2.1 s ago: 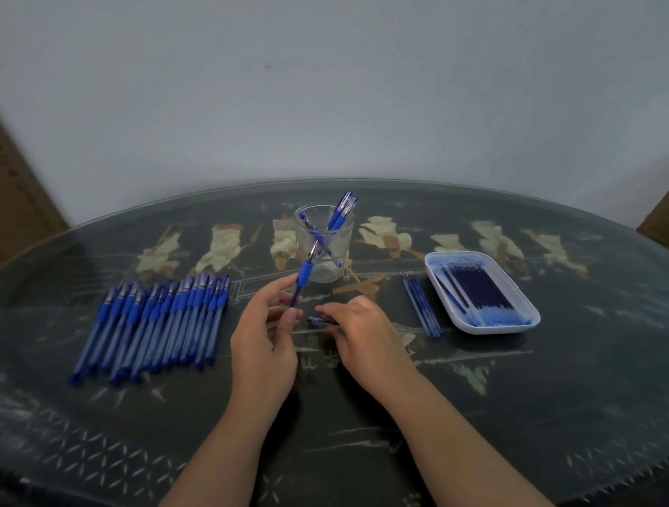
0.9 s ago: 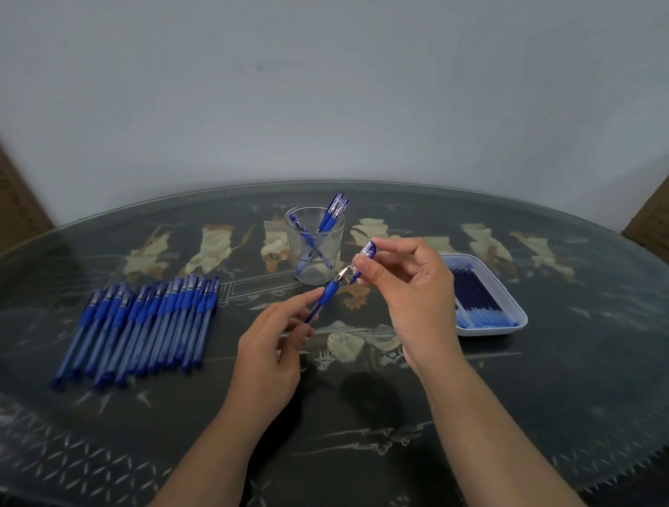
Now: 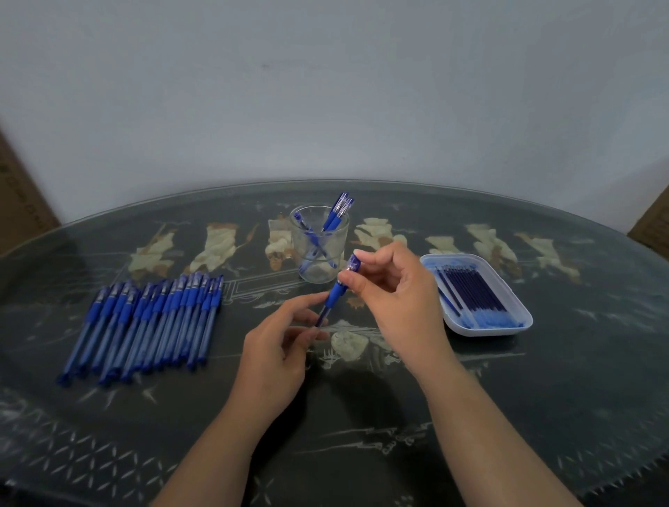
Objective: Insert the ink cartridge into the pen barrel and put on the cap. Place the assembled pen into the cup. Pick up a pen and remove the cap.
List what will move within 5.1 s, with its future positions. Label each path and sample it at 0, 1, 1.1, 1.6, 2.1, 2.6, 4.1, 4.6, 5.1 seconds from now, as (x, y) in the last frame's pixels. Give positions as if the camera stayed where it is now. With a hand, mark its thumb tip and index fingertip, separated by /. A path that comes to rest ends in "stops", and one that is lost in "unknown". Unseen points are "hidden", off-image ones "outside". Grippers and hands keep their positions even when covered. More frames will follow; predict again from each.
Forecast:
blue gel pen: (332, 298) (334, 292) (342, 278) (361, 183) (327, 232) (328, 236) (328, 236) (328, 236) hidden
blue pen cap: (352, 267) (354, 265) (369, 246) (391, 154) (340, 202) (342, 209) (342, 209) (342, 209) hidden
blue gel pen: (210, 321) (210, 321) (210, 321) (210, 321) (210, 321) (210, 321) (214, 316) (274, 303) (361, 331)
blue pen cap: (218, 285) (218, 285) (218, 285) (218, 285) (218, 285) (218, 285) hidden (249, 279) (325, 322)
left hand: (308, 338)/(331, 301) (312, 330)/(324, 299) (300, 318)/(304, 290) (274, 313)/(277, 291) (276, 313)/(280, 291) (277, 315)/(282, 294) (157, 338)/(155, 311) (229, 331)/(220, 287) (326, 330)/(332, 321)
right hand: (340, 280)/(355, 266) (342, 273)/(359, 258) (359, 251)/(377, 237) (385, 155)/(403, 143) (337, 205)/(349, 193) (342, 209)/(358, 196) (220, 306)/(226, 302) (295, 310)/(269, 289) (370, 337)/(351, 316)

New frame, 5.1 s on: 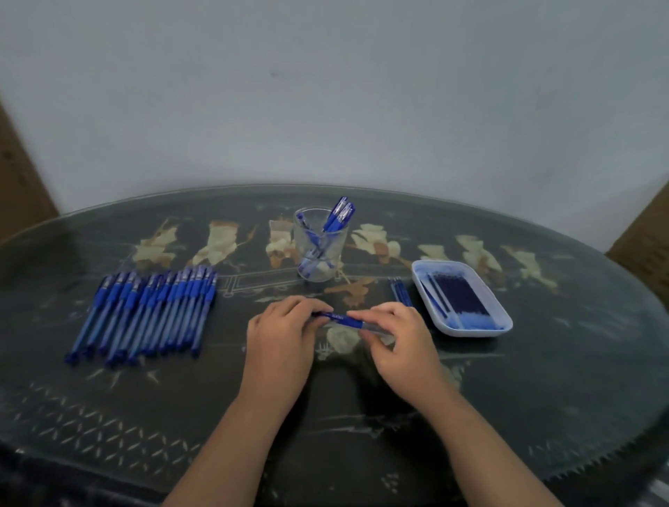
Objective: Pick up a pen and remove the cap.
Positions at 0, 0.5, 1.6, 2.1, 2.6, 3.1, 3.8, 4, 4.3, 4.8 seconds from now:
blue gel pen: (358, 324) (363, 324) (378, 313) (372, 319) stops
silver pen tip cone: hidden hidden (351, 308) (344, 315) (339, 319) (342, 318) (339, 317) (341, 318) (340, 318) (329, 313)
left hand: (325, 322)/(330, 315) (335, 329)/(340, 318) (321, 321)/(327, 313) (338, 327)/(345, 311) (330, 312)/(334, 327) (344, 314)/(344, 305) (340, 327)/(341, 309) (338, 318)/(339, 305) (339, 319)/(337, 311) (329, 319)/(333, 309)
right hand: (364, 331)/(348, 312) (365, 329)/(358, 312) (379, 322)/(373, 314) (370, 327)/(364, 319) (364, 331)/(358, 323) (366, 328)/(359, 320) stops

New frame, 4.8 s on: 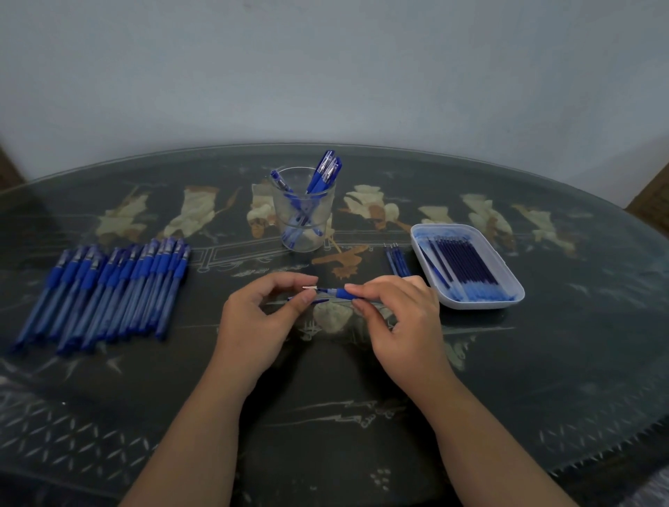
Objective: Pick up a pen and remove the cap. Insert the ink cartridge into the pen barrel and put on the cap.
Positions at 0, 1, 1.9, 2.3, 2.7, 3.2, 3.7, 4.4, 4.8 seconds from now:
blue gel pen: (355, 296) (356, 294) (344, 297) (347, 291) (343, 289) (327, 284) (269, 255) (277, 260) (278, 258)
silver pen tip cone: (310, 289) (281, 300) hidden hidden hidden hidden (279, 303) stops
pale empty ink cartridge: (321, 290) (320, 288) (375, 257) (393, 253) (398, 243) (454, 203) (384, 273) (389, 283) (389, 284)
left hand: (312, 296)/(315, 284) (288, 308)/(277, 285) (344, 325)/(343, 299) (337, 319)/(343, 293) (334, 317)/(340, 291) (315, 313)/(320, 287) (275, 282)/(266, 259) (282, 286)/(274, 263) (281, 287)/(274, 264)
right hand: (357, 302)/(349, 290) (358, 301)/(351, 285) (378, 262)/(376, 243) (391, 266)/(395, 243) (410, 256)/(404, 238) (484, 195)/(492, 182) (381, 256)/(383, 251) (387, 259)/(382, 258) (388, 261)/(384, 260)

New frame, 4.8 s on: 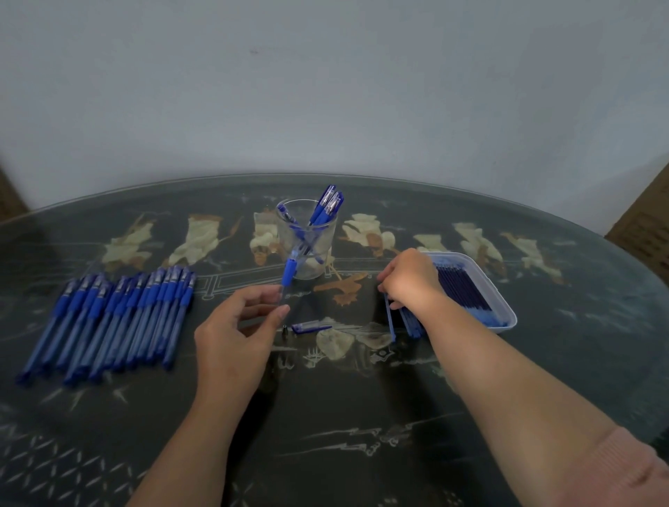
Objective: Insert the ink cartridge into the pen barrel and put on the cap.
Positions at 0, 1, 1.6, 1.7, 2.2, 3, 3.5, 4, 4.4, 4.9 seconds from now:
blue gel pen: (284, 287) (283, 290) (284, 287) (284, 289) (283, 289) (284, 288) (285, 289) (284, 288) (293, 293) (298, 295)
pale empty ink cartridge: (388, 310) (384, 307) (337, 302) (331, 308) (356, 334) hidden hidden hidden (392, 303) (392, 303)
left hand: (287, 316)/(281, 294) (286, 316)/(280, 293) (288, 317)/(281, 295) (287, 316)/(281, 294) (286, 317)/(280, 295) (289, 319)/(282, 296) (289, 319)/(282, 296) (289, 318)/(282, 294) (294, 321)/(291, 298) (299, 326)/(298, 302)
right hand: (387, 287)/(382, 286) (385, 280)/(373, 284) (346, 281)/(348, 276) (327, 291)/(335, 283) (338, 301)/(334, 294) (392, 292)/(385, 283) (395, 292)/(389, 282) (393, 287)/(388, 278) (440, 292)/(427, 298) (437, 286)/(421, 275)

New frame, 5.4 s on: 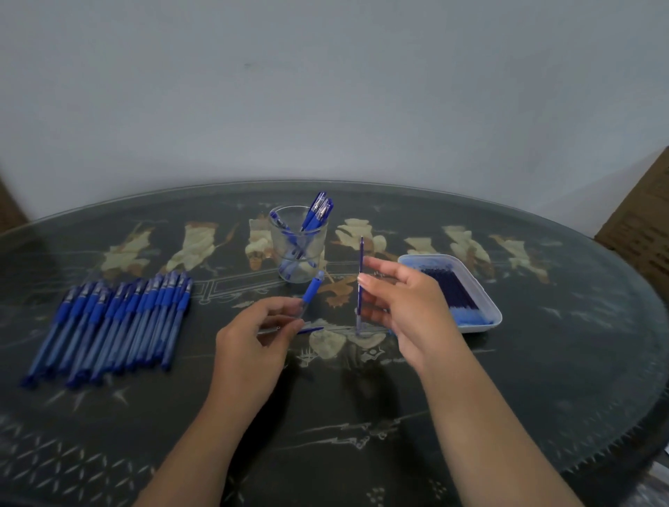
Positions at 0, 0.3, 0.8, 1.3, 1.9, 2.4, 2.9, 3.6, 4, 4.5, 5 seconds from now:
blue gel pen: (304, 303) (300, 305) (303, 307) (305, 309) (299, 305) (264, 288) (265, 290) (307, 308) stops
silver pen tip cone: (278, 332) (278, 332) (278, 332) (278, 332) (278, 332) (278, 332) (282, 326) (342, 282) (340, 280) (335, 292) (332, 292)
dark blue ink cartridge: (360, 284) (352, 288) (379, 279) (384, 278) (341, 283) (290, 256) (292, 258) hidden hidden hidden hidden
left hand: (299, 330)/(303, 309) (285, 326)/(296, 303) (284, 323)/(298, 303) (284, 325)/(300, 303) (280, 321)/(297, 300) (253, 308)/(263, 288) (255, 310)/(265, 290) (288, 330)/(305, 302) stops
right hand: (358, 284)/(358, 264) (352, 290)/(348, 273) (381, 281)/(384, 271) (386, 279)/(388, 266) (334, 297)/(328, 288) (284, 326)/(283, 304) (278, 324)/(280, 316) (350, 290)/(345, 282) (350, 285)/(343, 277) (340, 295)/(336, 292) (331, 293)/(331, 289)

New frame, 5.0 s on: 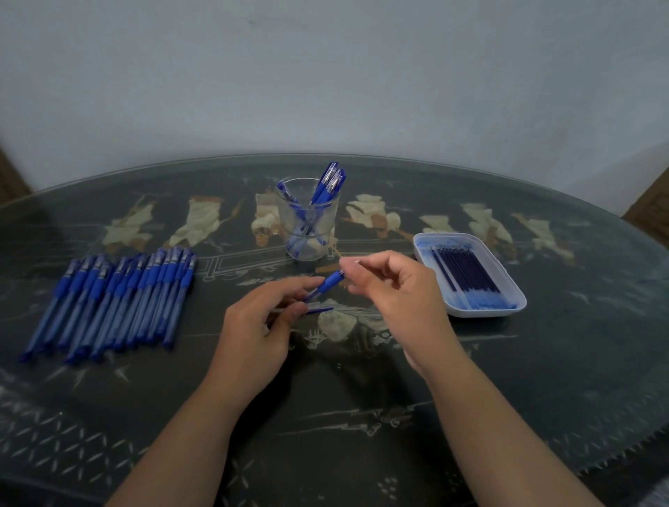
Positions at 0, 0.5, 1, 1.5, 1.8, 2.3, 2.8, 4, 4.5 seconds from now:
blue gel pen: (318, 291) (318, 290) (318, 291) (315, 287) (307, 279) (284, 269) (313, 281) (317, 286) (311, 274)
blue pen cap: (316, 310) (316, 310) (316, 310) (316, 310) (316, 310) (331, 293) (372, 237) (342, 260) (329, 241)
silver pen tip cone: (345, 270) (345, 267) (345, 272) (344, 264) (334, 253) (307, 232) (340, 253) hidden hidden
left hand: (299, 311)/(320, 280) (298, 310)/(321, 279) (298, 311)/(322, 281) (293, 310)/(317, 281) (285, 303)/(306, 274) (272, 295)/(285, 261) (292, 308)/(313, 272) (290, 315)/(315, 282) (295, 309)/(311, 274)
right hand: (343, 272)/(344, 267) (344, 261)/(348, 257) (341, 266)/(346, 269) (345, 267)/(343, 256) (338, 272)/(336, 259) (336, 296)/(324, 265) (374, 247)/(378, 217) (343, 274)/(355, 275) (318, 278)/(333, 223)

